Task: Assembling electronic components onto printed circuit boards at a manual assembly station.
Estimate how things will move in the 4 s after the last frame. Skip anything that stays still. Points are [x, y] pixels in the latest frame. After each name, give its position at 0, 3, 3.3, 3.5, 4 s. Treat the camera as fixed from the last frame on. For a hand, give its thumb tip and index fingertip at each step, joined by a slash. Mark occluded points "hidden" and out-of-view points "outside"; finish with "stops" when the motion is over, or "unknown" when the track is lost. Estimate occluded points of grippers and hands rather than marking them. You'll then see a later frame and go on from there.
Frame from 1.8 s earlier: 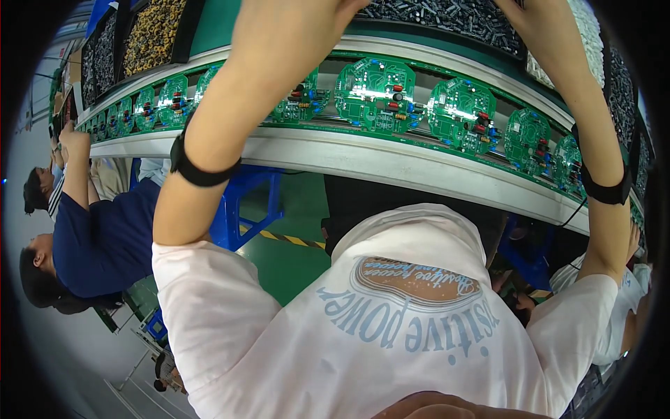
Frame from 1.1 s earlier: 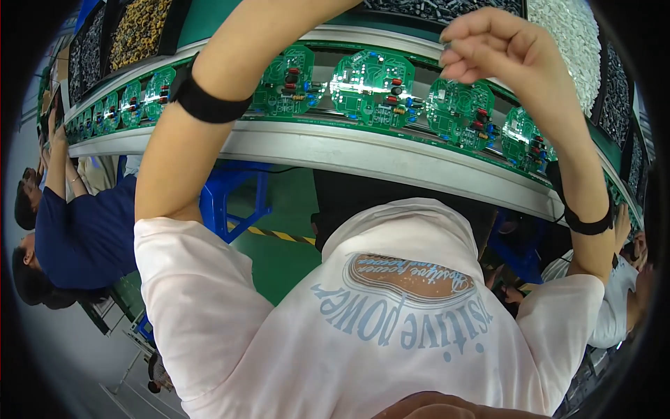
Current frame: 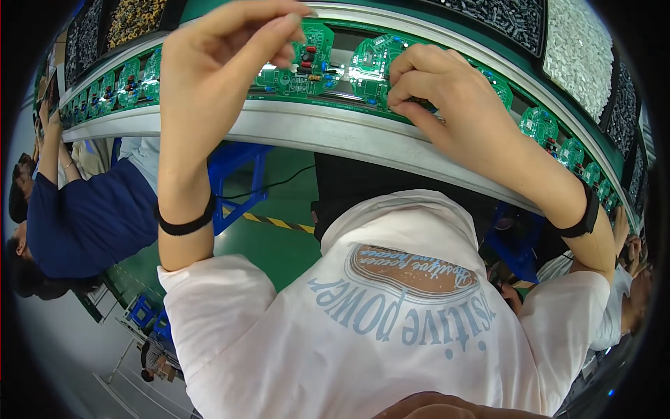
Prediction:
small white connector: hidden hidden hidden [555, 62] [492, 79]
left hand: [288, 24]/[306, 9] [284, 102]/[288, 92] [314, 74]/[322, 55] [457, 71]/[467, 42] [459, 66]/[477, 70]

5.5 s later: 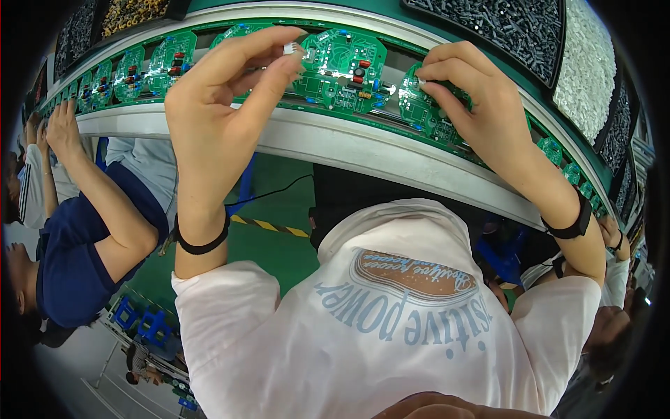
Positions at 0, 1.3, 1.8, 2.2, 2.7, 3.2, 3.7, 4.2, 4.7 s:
left hand: [286, 61]/[292, 30] [294, 57]/[293, 46] [292, 56]/[291, 47] [271, 63]/[272, 52] [262, 54]/[265, 40] [340, 53]/[342, 42] [364, 50]/[362, 46] [443, 58]/[458, 54] [446, 94]/[457, 83]
right hand: [430, 86]/[427, 73] [457, 106]/[448, 89] [594, 131]/[596, 112] [616, 134]/[619, 127] [612, 115]/[615, 113] [614, 110]/[618, 105] [604, 90]/[603, 82] [477, 108]/[464, 92] [548, 112]/[525, 91]

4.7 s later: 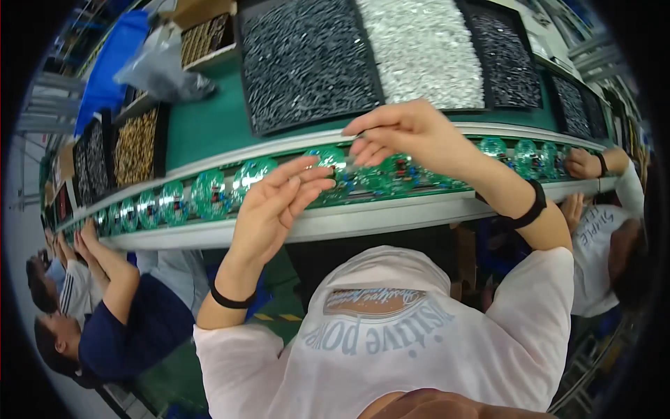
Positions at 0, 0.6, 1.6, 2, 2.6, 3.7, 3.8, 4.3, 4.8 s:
small black capacitor: [359, 136] [353, 145] [346, 166] [346, 165] hidden hidden hidden hidden hidden
small black capacitor: hidden hidden [258, 188] [259, 191] [261, 190] [276, 174] stops
left hand: [295, 177]/[312, 160] [258, 202]/[262, 193] [253, 196]/[254, 182] [253, 196]/[252, 182] [255, 196]/[258, 181] [275, 175]/[275, 169] stops
right hand: [366, 134]/[346, 134] [359, 148]/[354, 144] [356, 168]/[348, 161] [359, 169]/[348, 163] [384, 174]/[371, 166] [460, 186]/[454, 175] [460, 185]/[454, 174] [458, 181]/[453, 171] [456, 181]/[451, 171]

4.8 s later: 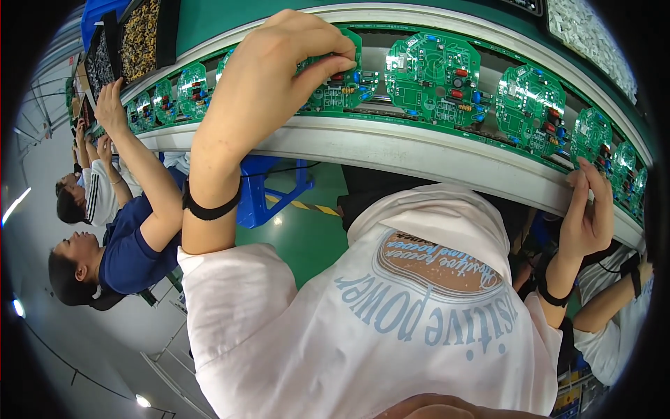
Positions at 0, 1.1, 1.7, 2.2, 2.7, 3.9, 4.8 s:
left hand: [345, 63]/[348, 51] [350, 67]/[352, 54] [327, 1]/outside unknown
right hand: [582, 172]/[585, 158] [582, 173]/[584, 160] [579, 179]/[582, 167] [571, 174]/[574, 164] [566, 171]/[569, 166] [540, 155]/[551, 146] [536, 159]/[551, 147]

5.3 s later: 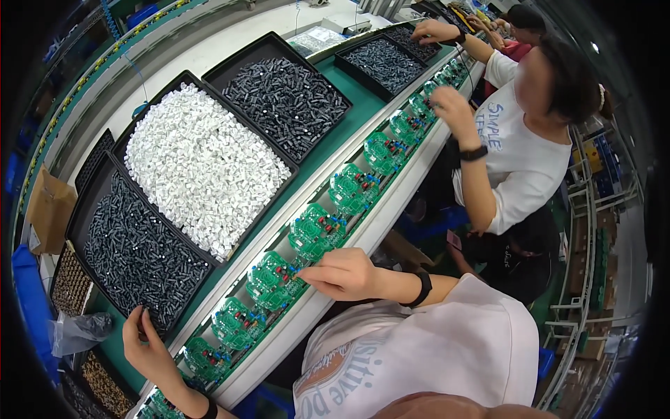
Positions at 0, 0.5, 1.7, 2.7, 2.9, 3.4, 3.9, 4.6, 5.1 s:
green circuit board: [203, 358] hidden [171, 383] [196, 347] [201, 341] [204, 342] [198, 351] stops
green circuit board: [233, 323] hidden [197, 354] [228, 312] [236, 303] [239, 303] [234, 309] stops
green circuit board: [271, 280] hidden [228, 316] [266, 270] [273, 261] [276, 260] [269, 271] stops
small black capacitor: hidden hidden hidden hidden hidden hidden [187, 361] [186, 338] [189, 338]
left hand: [141, 313]/[136, 307] [117, 324]/[116, 318] [165, 405]/[154, 400] [218, 361]/[214, 358] [226, 356]/[222, 354] [221, 360]/[220, 358] [186, 367]/[183, 362] [182, 344]/[181, 335] [185, 345]/[187, 333]
right hand: [309, 278]/[303, 273] [315, 271]/[305, 268] [242, 403]/[203, 391] [302, 329]/[266, 309] [307, 319]/[275, 298] [306, 299]/[282, 295] [196, 244]/[183, 239] [149, 238]/[146, 233] [204, 277]/[200, 276]

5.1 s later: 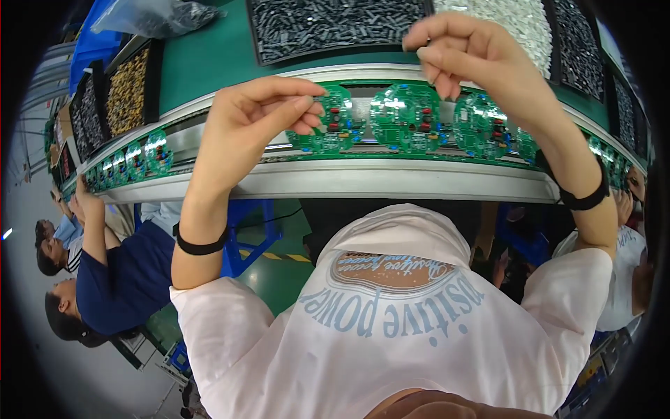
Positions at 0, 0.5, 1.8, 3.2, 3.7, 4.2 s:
small black capacitor: [317, 97] [320, 100] [310, 87] [320, 89] [319, 91] [332, 81]
small black capacitor: [417, 48] [427, 78] [407, 86] hidden hidden hidden
left hand: [303, 100]/[320, 90] [306, 103]/[317, 93] [299, 89]/[302, 82] [308, 87]/[314, 82] [305, 94]/[314, 85] [313, 84]/[329, 77]
right hand: [429, 55]/[415, 51] [440, 80]/[422, 76] [419, 87]/[418, 81] outside unknown

